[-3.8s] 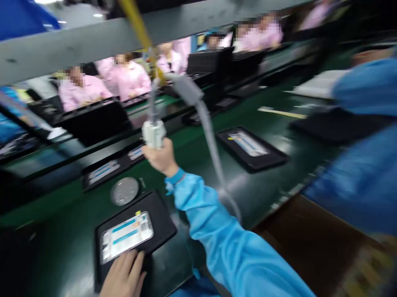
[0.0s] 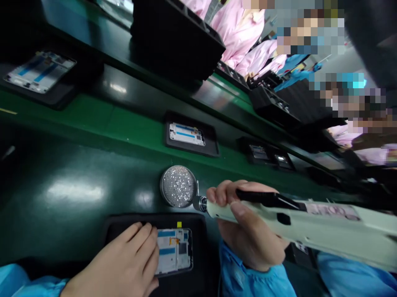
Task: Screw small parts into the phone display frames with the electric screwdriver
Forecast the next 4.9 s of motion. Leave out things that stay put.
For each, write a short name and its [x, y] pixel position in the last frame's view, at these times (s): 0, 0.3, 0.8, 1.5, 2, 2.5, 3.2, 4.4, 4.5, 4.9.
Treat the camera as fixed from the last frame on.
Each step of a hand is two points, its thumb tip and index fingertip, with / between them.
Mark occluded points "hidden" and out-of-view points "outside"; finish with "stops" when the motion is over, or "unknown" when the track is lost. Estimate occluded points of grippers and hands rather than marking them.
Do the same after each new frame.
white electric screwdriver: [304, 223] [259, 267] [222, 261] [217, 271] [217, 274] [218, 277] [223, 263] [337, 248] [369, 268] outside
phone display frame with blue strips: [158, 252] [158, 252] [158, 252] [158, 252] [158, 252] [158, 252] [158, 252] [165, 255] [170, 273] outside
left hand: [164, 271]/[160, 243] [159, 275]/[160, 253] [163, 275]/[163, 249] [162, 253]/[167, 240] [163, 251]/[165, 256] [161, 252]/[167, 240] [163, 277]/[165, 251] [149, 267]/[162, 249] [151, 280]/[168, 262] outside
right hand: [235, 201]/[247, 189] [202, 245]/[208, 229] [187, 248]/[189, 232] [209, 263]/[213, 246] unknown

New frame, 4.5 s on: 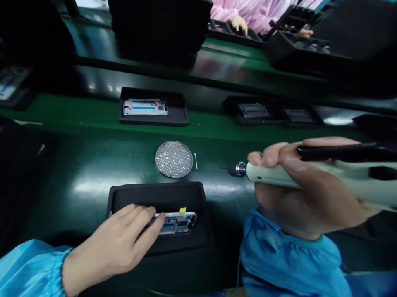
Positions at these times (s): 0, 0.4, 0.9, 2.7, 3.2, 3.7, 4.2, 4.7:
white electric screwdriver: [329, 177] outside hidden hidden outside [357, 144] [327, 131] [229, 123]
black foam tray: [158, 217] [158, 217] [158, 217] [132, 153] [101, 118] [56, 66] stops
phone display frame with blue strips: [164, 223] [179, 254] [175, 254] [122, 146] [93, 112] [60, 74] stops
black foam tray: [153, 107] [153, 107] [153, 107] [153, 107] [153, 107] [141, 106] [138, 159] [158, 219]
phone display frame with blue strips: [146, 107] [146, 107] [146, 107] [146, 107] [146, 107] [133, 102] [124, 156] [147, 215]
left hand: [148, 227]/[162, 215] [163, 259]/[166, 248] [156, 262]/[176, 250] [101, 135]/[100, 128] unknown
right hand: [286, 162]/[311, 146] [349, 177]/[396, 162] [351, 177]/outside unknown

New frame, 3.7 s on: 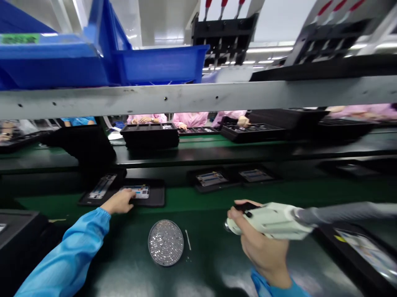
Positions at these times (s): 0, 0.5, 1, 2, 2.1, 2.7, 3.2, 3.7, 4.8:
white electric screwdriver: [272, 221] [261, 208] [191, 209] [199, 215] [206, 219] [173, 236] [159, 233] [158, 237] [150, 281]
black foam tray: [143, 193] [134, 245] outside stops
phone display frame with blue strips: [136, 192] [123, 243] outside stops
left hand: [136, 199]/[135, 193] [126, 289]/[139, 283] outside [150, 262]/[153, 268] [151, 273]/[152, 281] outside outside outside outside
right hand: [232, 208]/[238, 203] [230, 204]/[237, 200] [170, 212]/[174, 205] [180, 217]/[182, 210] [184, 220]/[186, 214] [158, 242]/[156, 230] [151, 242]/[149, 230] [151, 244]/[150, 229] [146, 293]/[141, 277]

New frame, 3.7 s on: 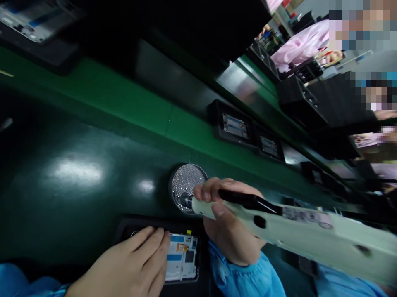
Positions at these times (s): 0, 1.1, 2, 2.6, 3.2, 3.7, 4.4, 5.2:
white electric screwdriver: [292, 231] outside hidden hidden hidden hidden hidden outside
black foam tray: [164, 254] [164, 254] [164, 254] [164, 254] [164, 254] [164, 254] [155, 256] [107, 64]
phone display frame with blue strips: [165, 257] [165, 257] [177, 278] outside outside outside [144, 241] [103, 59]
black foam tray: [234, 125] [234, 125] [234, 125] [234, 125] [234, 125] [234, 125] [234, 125] [198, 102]
phone display frame with blue strips: [235, 125] [235, 125] [235, 125] [235, 125] [235, 125] [235, 125] [235, 125] [196, 99]
left hand: [165, 277]/[168, 255] [164, 282]/[169, 258] outside/[180, 287] outside outside outside [162, 226]/[160, 221] [174, 104]/[173, 90]
right hand: [218, 206]/[235, 189] [210, 272]/[220, 268] unknown

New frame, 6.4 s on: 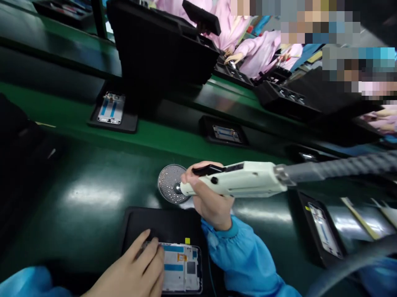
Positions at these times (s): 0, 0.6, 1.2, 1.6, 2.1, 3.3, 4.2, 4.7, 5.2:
white electric screwdriver: [234, 181] [208, 179] [239, 245] [231, 241] [225, 242] outside outside outside outside
phone display frame with blue strips: [167, 267] [167, 267] [167, 267] [167, 267] [167, 267] [190, 292] outside outside [175, 248]
left hand: [168, 285]/[164, 265] [170, 283]/[168, 254] [169, 268]/[167, 237] [168, 268]/[167, 237] [168, 267]/[167, 236] outside/[189, 294] outside/[197, 292] [172, 296]/[204, 293] [160, 211]/[161, 209]
right hand: [192, 177]/[196, 167] [175, 176]/[180, 169] [202, 230]/[206, 215] [189, 229]/[192, 215] [186, 229]/[188, 221] [300, 228]/[318, 223] [304, 222]/[301, 213] [294, 221]/[328, 218] [315, 216]/[329, 207]

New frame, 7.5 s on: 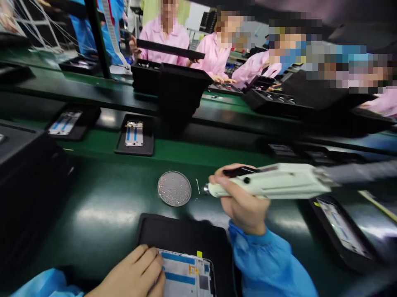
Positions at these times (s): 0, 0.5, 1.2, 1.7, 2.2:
white electric screwdriver: [267, 182] [197, 171] [190, 172] [224, 180] [219, 222]
black foam tray: [185, 260] [174, 250] stops
phone display frame with blue strips: [181, 275] [174, 254] stops
left hand: [164, 282]/[163, 271] [172, 278]/[177, 258] [175, 274]/[174, 247] [173, 283]/[173, 245] [173, 271]/[171, 238]
right hand: [218, 172]/[228, 169] [170, 176]/[174, 169] [165, 176]/[168, 170] [188, 184]/[192, 175] [189, 224]/[190, 208]

